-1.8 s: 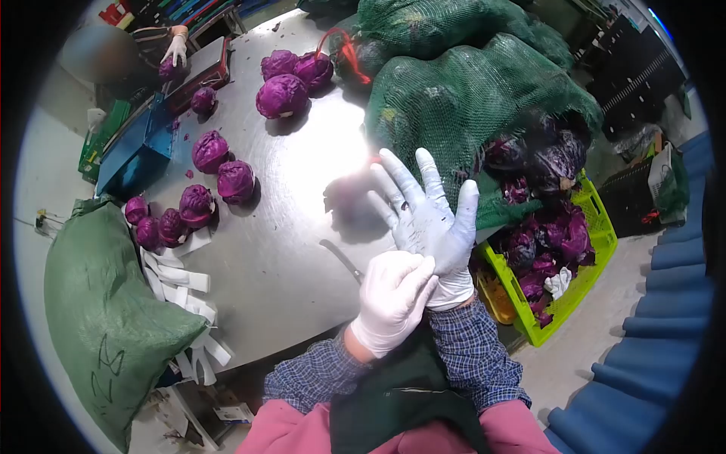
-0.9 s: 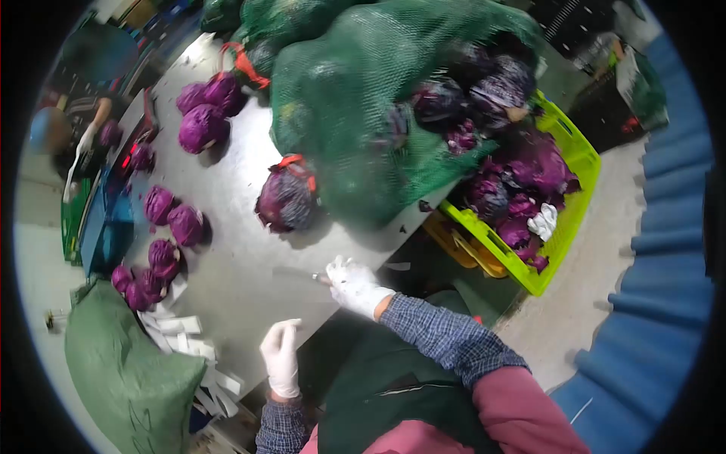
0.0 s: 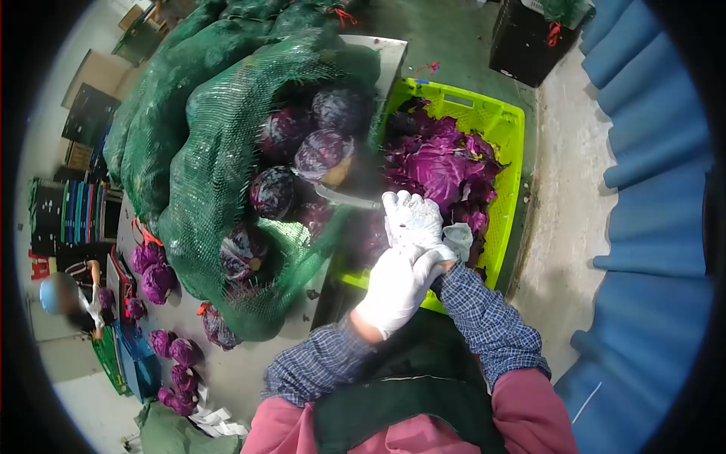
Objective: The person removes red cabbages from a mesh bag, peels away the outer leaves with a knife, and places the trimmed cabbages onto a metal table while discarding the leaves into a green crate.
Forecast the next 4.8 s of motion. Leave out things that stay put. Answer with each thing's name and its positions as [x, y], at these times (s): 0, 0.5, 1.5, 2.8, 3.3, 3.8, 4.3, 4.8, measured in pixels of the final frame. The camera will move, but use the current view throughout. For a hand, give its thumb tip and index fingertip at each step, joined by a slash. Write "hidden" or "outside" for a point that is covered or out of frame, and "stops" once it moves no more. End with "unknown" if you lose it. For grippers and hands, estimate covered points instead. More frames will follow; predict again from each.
small knife: [370, 204] hidden hidden hidden [364, 196] [348, 204] [330, 212] [347, 220]
large red cabbage: [324, 158] [324, 158] [337, 157] [311, 219] [306, 233] [303, 238] [295, 240] [305, 245]
left hand: [442, 273]/[442, 259] [407, 279]/[406, 270] [332, 181]/[320, 128] [328, 244]/[280, 195] [323, 262]/[275, 214] [323, 268]/[273, 224] [307, 270]/[261, 222] [315, 266]/[275, 216]
right hand: [392, 211]/[392, 202] [418, 272]/[411, 269] [366, 165]/[378, 155] [346, 235]/[350, 228] [376, 211]/[375, 204] [322, 243]/[329, 223] [324, 229]/[327, 232] [352, 231]/[368, 207]

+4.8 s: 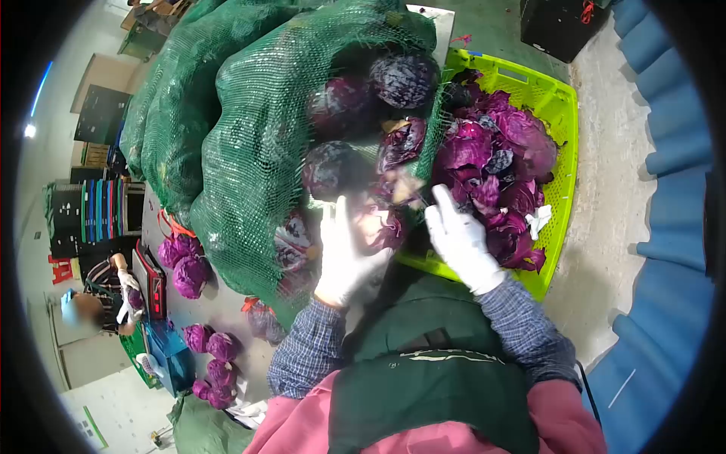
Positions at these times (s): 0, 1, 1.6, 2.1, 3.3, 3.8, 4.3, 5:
small knife: [425, 202] hidden [407, 174] hidden hidden hidden [419, 174] [464, 175]
large red cabbage: [372, 229] [366, 218] [368, 233] [379, 234] [364, 219] [365, 213] [374, 214] [363, 221]
left hand: [385, 253]/[339, 198] [390, 236]/[335, 193] [385, 262]/[333, 216] [376, 265]/[361, 205] [390, 248]/[329, 209] [392, 231]/[332, 201] [397, 233]/[333, 202] [357, 238]/[343, 209]
right hand: [429, 214]/[443, 187] [392, 219]/[398, 197] [407, 187]/[406, 198] [452, 187]/[460, 172] [442, 170]/[444, 169] [387, 226]/[397, 192] [422, 178]/[413, 195] [439, 177]/[446, 188]

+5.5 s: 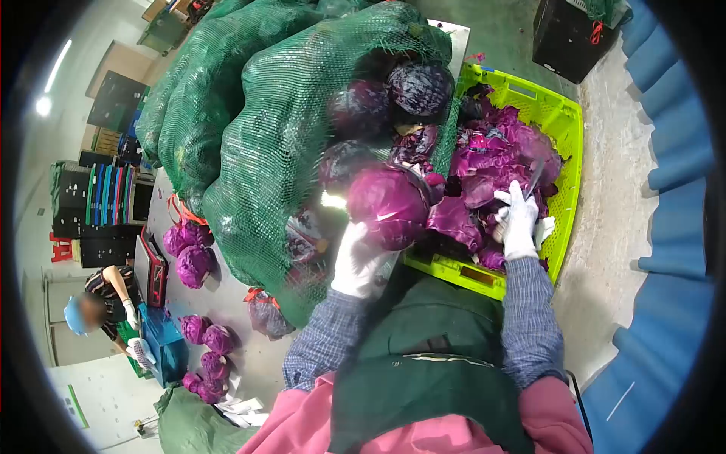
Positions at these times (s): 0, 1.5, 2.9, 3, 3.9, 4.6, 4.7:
small knife: [531, 187] [436, 200] [433, 181] [438, 181] hidden hidden hidden
large red cabbage: [388, 208] [406, 217] [406, 207] [411, 206] [400, 200] [386, 206] [389, 208]
left hand: [361, 224]/[372, 202] [428, 248]/[369, 187] [415, 237]/[376, 177] [418, 237]/[384, 173] [434, 215]/[369, 177] [413, 228]/[355, 187] [412, 233]/[349, 192]
right hand: [509, 182]/[514, 185] [435, 207]/[440, 193] [432, 198]/[434, 191] [438, 199]/[442, 192] [418, 202]/[423, 175] [500, 177]/[501, 174] [441, 202]/[468, 173]

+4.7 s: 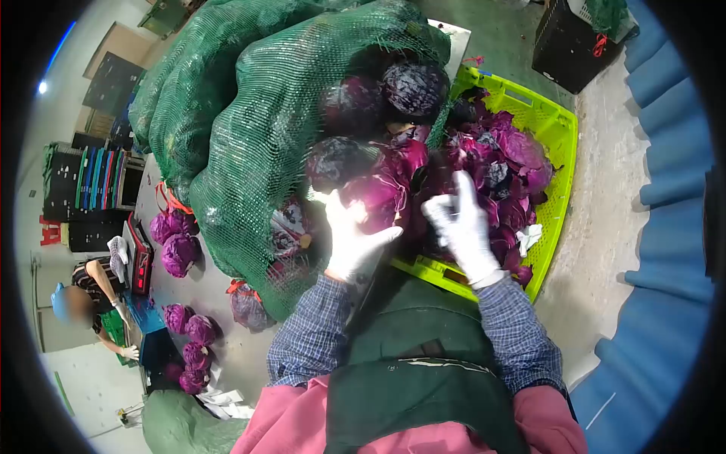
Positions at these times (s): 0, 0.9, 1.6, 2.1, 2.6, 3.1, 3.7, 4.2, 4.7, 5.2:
small knife: hidden [444, 211] [405, 197] [412, 195] [418, 193] [408, 207] [464, 200] [419, 222] [527, 205] [440, 215]
large red cabbage: [374, 207] [365, 213] [381, 218] [383, 207] [373, 225] [374, 216] [375, 220] [367, 203] [338, 202] [173, 299]
purple cabbage leaf: hidden hidden hidden hidden [394, 188] [396, 157] stops
left hand: [397, 233]/[335, 188] [355, 217]/[338, 191] [384, 253]/[356, 197] [404, 235]/[363, 187] [377, 254]/[344, 203] [386, 243]/[348, 201] [363, 231]/[364, 204] [370, 229]/[355, 193] [303, 215]/[374, 191] [164, 323]/[171, 286]
right hand: [427, 204]/[457, 177] [434, 220]/[434, 200] [410, 220]/[423, 185] [403, 211]/[413, 188] [402, 200]/[416, 192] [397, 223]/[413, 194] [445, 209]/[447, 217] [406, 229]/[419, 191] [508, 209]/[513, 186] [437, 247]/[444, 215]

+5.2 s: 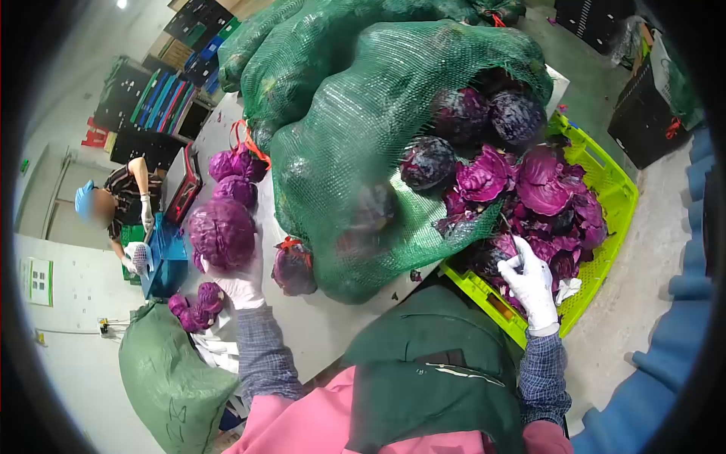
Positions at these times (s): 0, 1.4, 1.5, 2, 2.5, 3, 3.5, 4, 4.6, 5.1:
small knife: [512, 239] hidden hidden [608, 372] hidden hidden hidden [529, 149] hidden hidden
large red cabbage: [221, 234] hidden hidden hidden hidden hidden [189, 199] [189, 199] hidden hidden
purple cabbage leaf: [482, 176] [482, 176] [482, 176] [482, 176] [482, 176] [482, 176] [482, 176] [482, 176] [535, 174] hidden
left hand: [206, 254]/[224, 221] [331, 153]/[355, 128] [344, 159]/[361, 135] [323, 180]/[327, 144] [192, 152]/[223, 92] [239, 163]/[259, 124] [270, 183]/[283, 145] [419, 198]/[425, 191] [540, 236]/[528, 192] [544, 261]/[538, 229]
right hand: [501, 267]/[514, 241] [560, 322]/[561, 295] [535, 339]/[536, 311] [596, 377]/[588, 378] [682, 327]/[677, 310] [682, 323]/[679, 301] [694, 309]/[696, 277] [505, 159]/[491, 152] [551, 187]/[553, 174] [591, 197]/[588, 194]

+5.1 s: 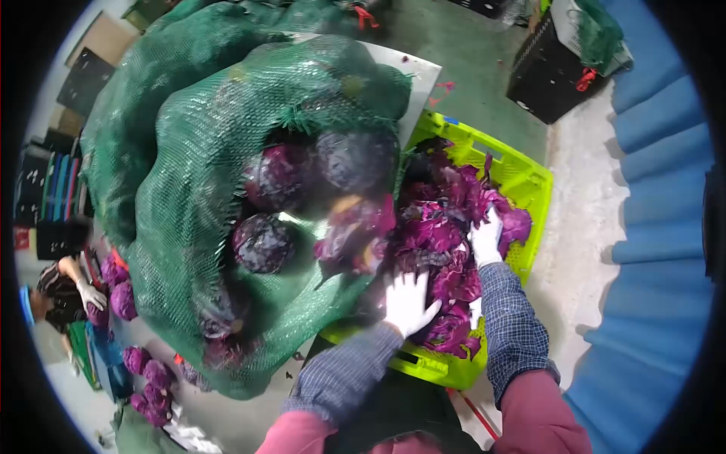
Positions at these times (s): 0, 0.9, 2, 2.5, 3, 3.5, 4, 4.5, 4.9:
small knife: hidden [298, 247] [340, 257] [327, 267] [313, 279] [376, 250] [322, 287] [309, 288] [297, 289]
small dark red cabbage: [262, 243] [266, 255] [283, 293] [302, 305] [302, 293] [291, 292] [288, 295] stops
left hand: [437, 302]/[422, 268] [268, 253]/[260, 233] [309, 320]/[261, 270] [325, 324]/[281, 263] [323, 319]/[294, 268] [292, 319]/[261, 267] [297, 306]/[261, 263] [295, 319]/[275, 264] [310, 319]/[277, 267]
right hand: [487, 205]/[484, 201] [302, 269]/[296, 255] [337, 270]/[334, 265] [322, 318]/[324, 281] [313, 290]/[319, 273] [354, 278]/[387, 243] [326, 304]/[332, 304] [409, 281]/[416, 250] [310, 305]/[312, 275]

